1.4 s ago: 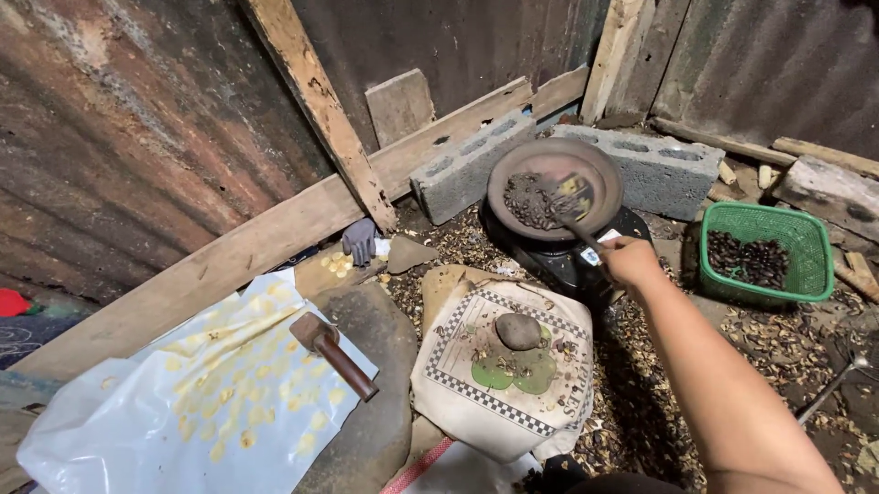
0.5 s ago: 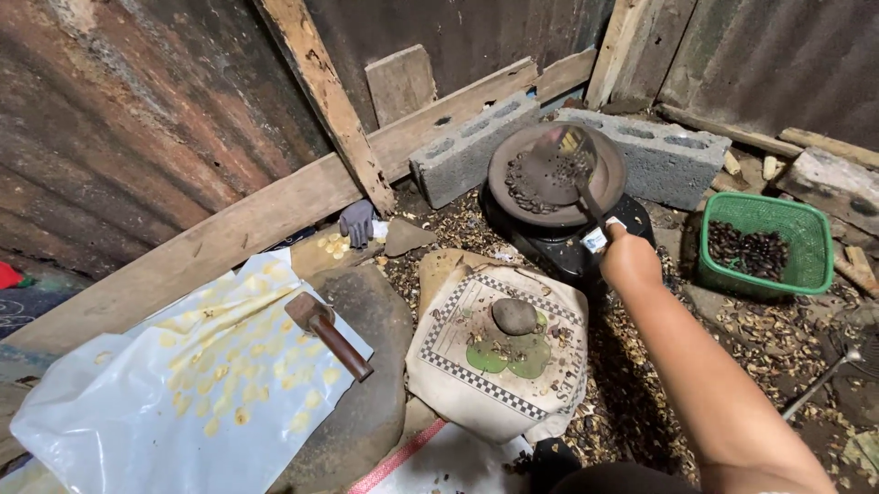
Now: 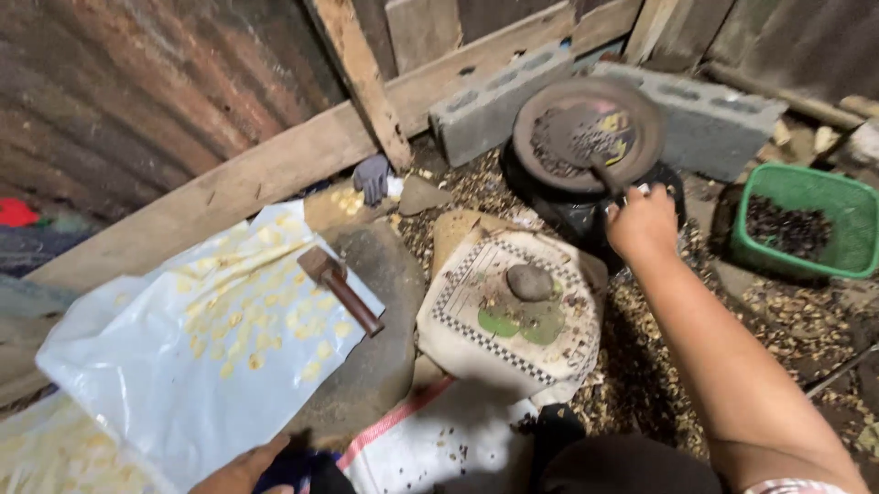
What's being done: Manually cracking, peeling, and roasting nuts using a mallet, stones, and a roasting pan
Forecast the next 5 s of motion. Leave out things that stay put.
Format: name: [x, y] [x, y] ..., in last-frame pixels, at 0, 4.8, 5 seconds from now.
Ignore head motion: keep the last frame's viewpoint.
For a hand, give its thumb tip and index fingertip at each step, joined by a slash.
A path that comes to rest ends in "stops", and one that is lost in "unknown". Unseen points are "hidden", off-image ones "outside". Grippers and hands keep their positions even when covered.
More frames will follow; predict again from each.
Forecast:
perforated metal skimmer with wooden handle: [602, 167] [587, 183] [591, 173]
right hand: [614, 208]/[626, 202] [624, 234]/[629, 226] [628, 237]/[632, 227]

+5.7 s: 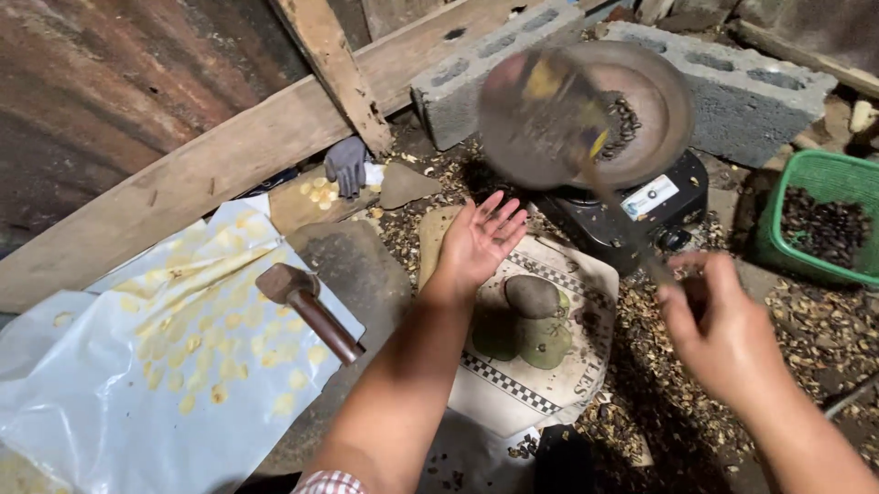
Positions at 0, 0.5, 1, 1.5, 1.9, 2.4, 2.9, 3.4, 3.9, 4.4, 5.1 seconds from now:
perforated metal skimmer with wooden handle: [591, 176] [675, 152] [630, 137] [627, 171] stops
round grey stone: [532, 295] [532, 295] [532, 295] [532, 295] [537, 317] [538, 331] [511, 326] [513, 310] [513, 314] [507, 318] [489, 319]
small handful of roasted nuts: hidden hidden hidden hidden [510, 336] [487, 329] [471, 329] [480, 323] hidden hidden hidden
left hand: [467, 205]/[495, 201] [464, 333]/[477, 330] [472, 348]/[479, 355] [501, 335]/[499, 326] [512, 344]/[504, 329] [483, 335]/[481, 324] [472, 332]/[472, 322] [484, 334]/[476, 319] [491, 351]/[475, 318] [470, 342]/[458, 317] [473, 345]/[443, 310]
right hand: [672, 295]/[679, 262] [703, 218]/[720, 199] [651, 225]/[663, 210] [563, 286]/[564, 266] [536, 335]/[539, 301] [524, 339]/[538, 314] [508, 347]/[508, 312] [506, 324]/[515, 297] [509, 333]/[515, 304] [504, 338]/[510, 307] [485, 335]/[489, 306]

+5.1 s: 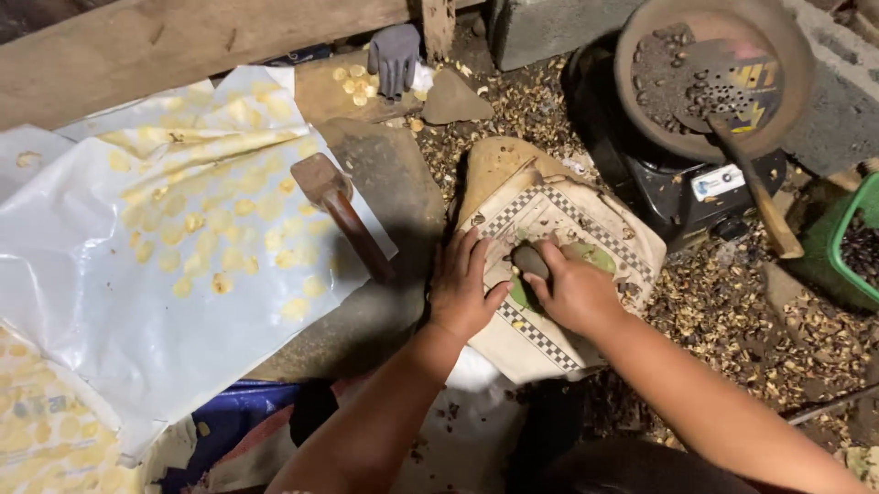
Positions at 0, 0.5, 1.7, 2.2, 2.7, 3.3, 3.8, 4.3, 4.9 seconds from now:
round grey stone: [530, 261] [521, 241] [573, 239] stops
brown metal mallet: [338, 207] [338, 207] [338, 207] [338, 207] [338, 207] [338, 223] [298, 273] [292, 283] [282, 256]
small handful of roasted nuts: hidden hidden hidden [481, 316] [150, 287] hidden hidden hidden hidden
left hand: [509, 284]/[488, 241] [514, 290]/[483, 233] [496, 273]/[490, 269] [488, 283]/[502, 292] [136, 249]/[173, 255] [259, 291]/[256, 284] [245, 281]/[245, 288] [216, 300]/[190, 274] [197, 293]/[185, 288]
right hand: [529, 277]/[537, 248] [522, 263]/[530, 234] [518, 284]/[520, 274] [499, 322]/[495, 296] [384, 240]/[385, 221] [321, 255]/[349, 247] [296, 308]/[307, 294] [284, 305]/[319, 296] [281, 290]/[315, 274]

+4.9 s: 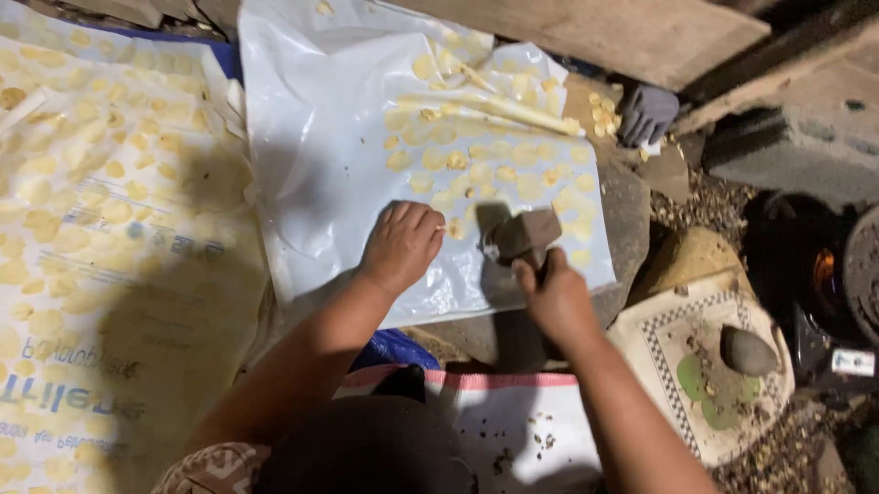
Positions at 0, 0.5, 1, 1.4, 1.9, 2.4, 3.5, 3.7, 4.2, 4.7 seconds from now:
brown metal mallet: [527, 240] [540, 250] [620, 241] [498, 232] [510, 235] [600, 265] [575, 323] [640, 316] [609, 288] [686, 239]
left hand: [443, 232]/[440, 224] [460, 199]/[465, 184] [478, 246]/[467, 236] [435, 232]/[443, 210] [444, 238]/[441, 222] [480, 287]/[477, 282] [499, 235]/[503, 232] [572, 275]/[588, 267] [524, 237]/[533, 203] [554, 228]/[540, 176]
right hand: [519, 271]/[545, 271] [522, 281]/[549, 286] [583, 274]/[590, 270] [494, 267]/[520, 273] [502, 271]/[529, 269] [564, 301]/[578, 317] [558, 345]/[581, 349] [628, 333]/[647, 338] [593, 306]/[618, 312] [656, 245]/[671, 259]

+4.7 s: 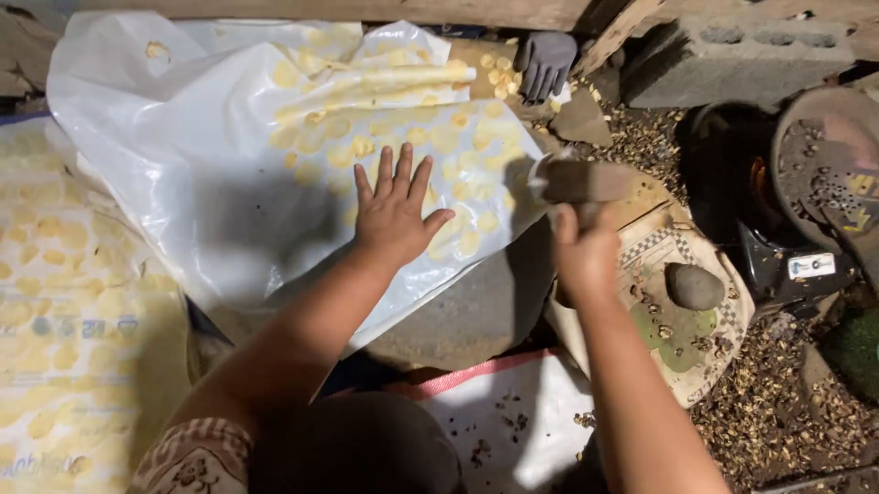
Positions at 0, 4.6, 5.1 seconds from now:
perforated metal skimmer with wooden handle: [847, 224] [834, 222] [828, 222]
brown metal mallet: [585, 189] [491, 228] [491, 228]
pale blue plastic sheet with flattened nuts: [295, 172] [527, 220] [527, 220]
right hand: [555, 204]/[578, 212] [837, 301]/[835, 296] [839, 306]/[836, 301]

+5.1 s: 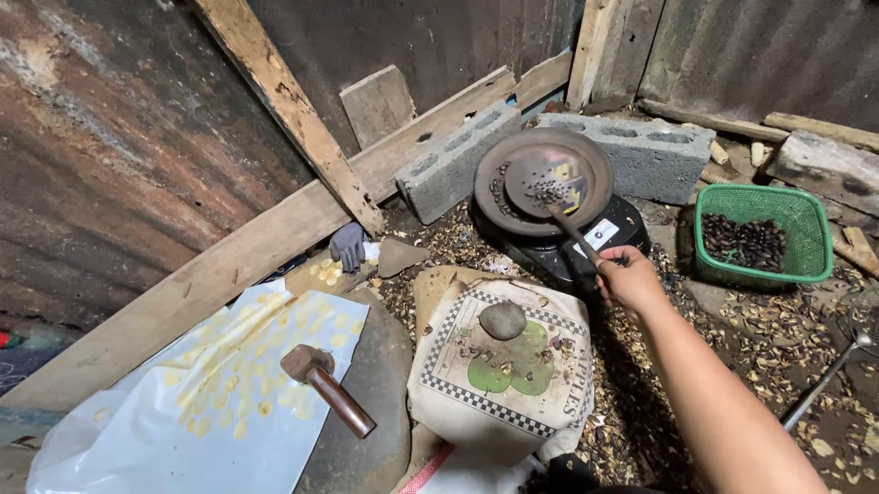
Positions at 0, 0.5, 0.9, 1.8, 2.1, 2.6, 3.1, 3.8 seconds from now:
round grey stone: [503, 320] [503, 320] [503, 320] [503, 320] [500, 326] [519, 351] [509, 350] [502, 348]
right hand: [600, 265]/[604, 260] [609, 265]/[609, 264] [614, 286]/[617, 284] [467, 380]/[453, 361] [506, 345]/[487, 318] [508, 367]/[507, 337] [499, 366]/[501, 342] [489, 357]/[488, 335]

